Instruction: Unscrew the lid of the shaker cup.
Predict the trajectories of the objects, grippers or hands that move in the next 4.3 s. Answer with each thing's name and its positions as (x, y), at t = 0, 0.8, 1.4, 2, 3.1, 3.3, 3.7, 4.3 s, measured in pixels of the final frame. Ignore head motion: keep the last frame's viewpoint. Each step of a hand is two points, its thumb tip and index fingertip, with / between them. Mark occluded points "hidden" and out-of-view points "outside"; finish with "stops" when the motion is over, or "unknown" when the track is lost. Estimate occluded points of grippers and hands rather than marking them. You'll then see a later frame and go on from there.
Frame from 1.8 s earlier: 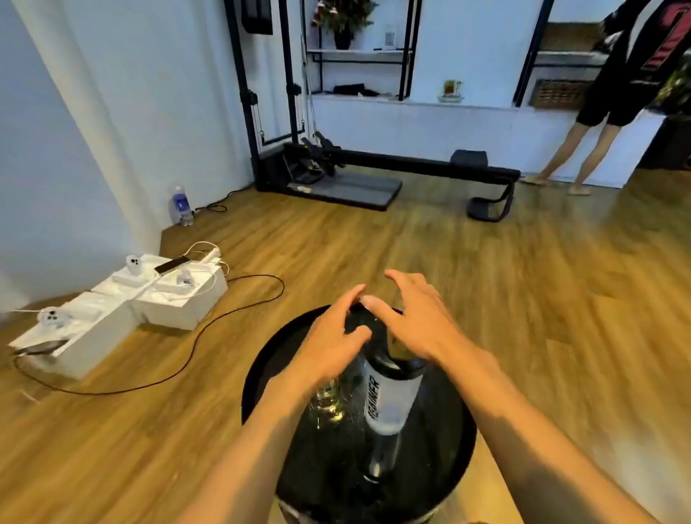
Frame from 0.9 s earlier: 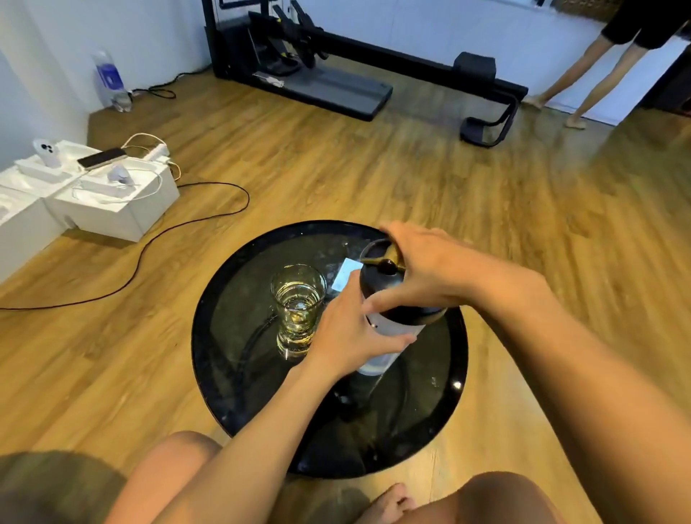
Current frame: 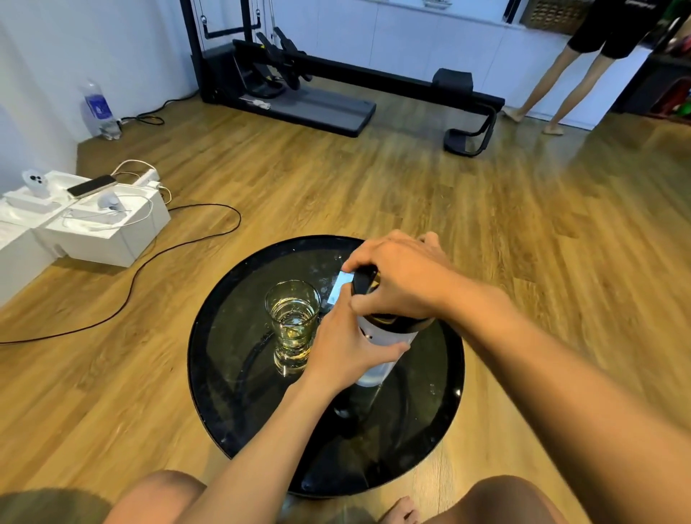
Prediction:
translucent plastic shaker cup: (382, 346) (377, 346) (376, 345) (373, 344) stops
black shaker lid with gold flip cap: (393, 296) (389, 297) (388, 296) (387, 292) (384, 290) (383, 290) (382, 291) (377, 290)
left hand: (410, 346)/(373, 297) (405, 345)/(370, 297) (403, 346)/(372, 295) (402, 349)/(366, 290) (396, 346)/(363, 292) (396, 346)/(362, 293) (394, 345)/(361, 294) (393, 343)/(358, 289)
right hand: (341, 293)/(344, 257) (337, 272)/(380, 237) (326, 264)/(370, 232) (383, 291)/(380, 250) (361, 266)/(394, 262) (371, 277)/(353, 245) (344, 270)/(370, 223) (346, 284)/(327, 262)

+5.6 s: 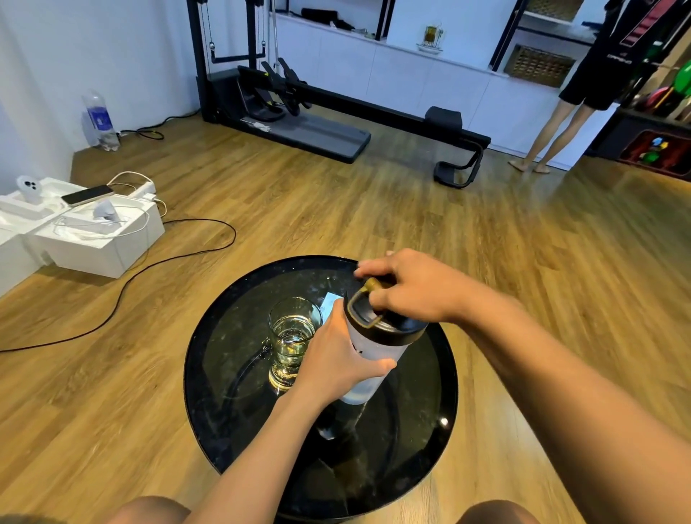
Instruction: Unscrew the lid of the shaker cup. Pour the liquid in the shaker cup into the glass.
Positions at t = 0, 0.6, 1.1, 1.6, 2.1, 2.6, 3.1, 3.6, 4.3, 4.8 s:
translucent plastic shaker cup: (371, 360) (368, 361) (370, 360) (370, 359) (369, 357) (368, 355) (369, 345) (369, 341) (366, 346) (362, 373)
black shaker lid with gold flip cap: (387, 309) (383, 309) (384, 309) (385, 306) (386, 306) (382, 302) (416, 284) (414, 372) hidden hidden
left hand: (393, 364)/(361, 311) (393, 363)/(362, 313) (393, 361)/(359, 307) (393, 362)/(359, 313) (394, 361)/(352, 303) (395, 359)/(348, 301) (391, 361)/(356, 300) (389, 365)/(352, 301) (385, 361)/(343, 305) (364, 363)/(345, 339)
right hand: (367, 295)/(354, 278) (341, 295)/(375, 263) (349, 288)/(336, 275) (381, 298)/(394, 277) (362, 268)/(396, 265) (370, 284)/(392, 280) (438, 277)/(434, 265) (418, 366)/(423, 362) (349, 377)/(380, 298) (338, 397)/(365, 323)

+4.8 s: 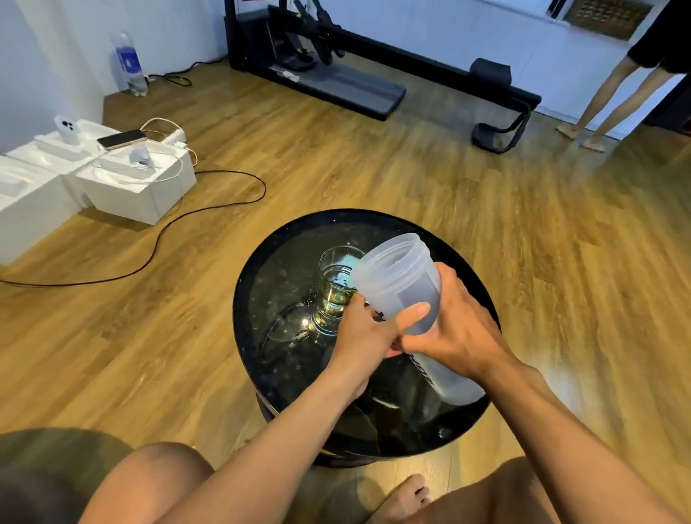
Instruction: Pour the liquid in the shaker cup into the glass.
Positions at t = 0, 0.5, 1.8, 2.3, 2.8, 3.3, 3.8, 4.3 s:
translucent plastic shaker cup: (421, 322) (427, 320) (432, 315) stops
left hand: (425, 311)/(402, 288) (427, 300)/(409, 292) (426, 294)/(412, 287) (426, 294)/(413, 285) (425, 291)/(411, 285) stops
right hand: (397, 342)/(425, 272) (404, 339)/(427, 269) (408, 339)/(427, 262) stops

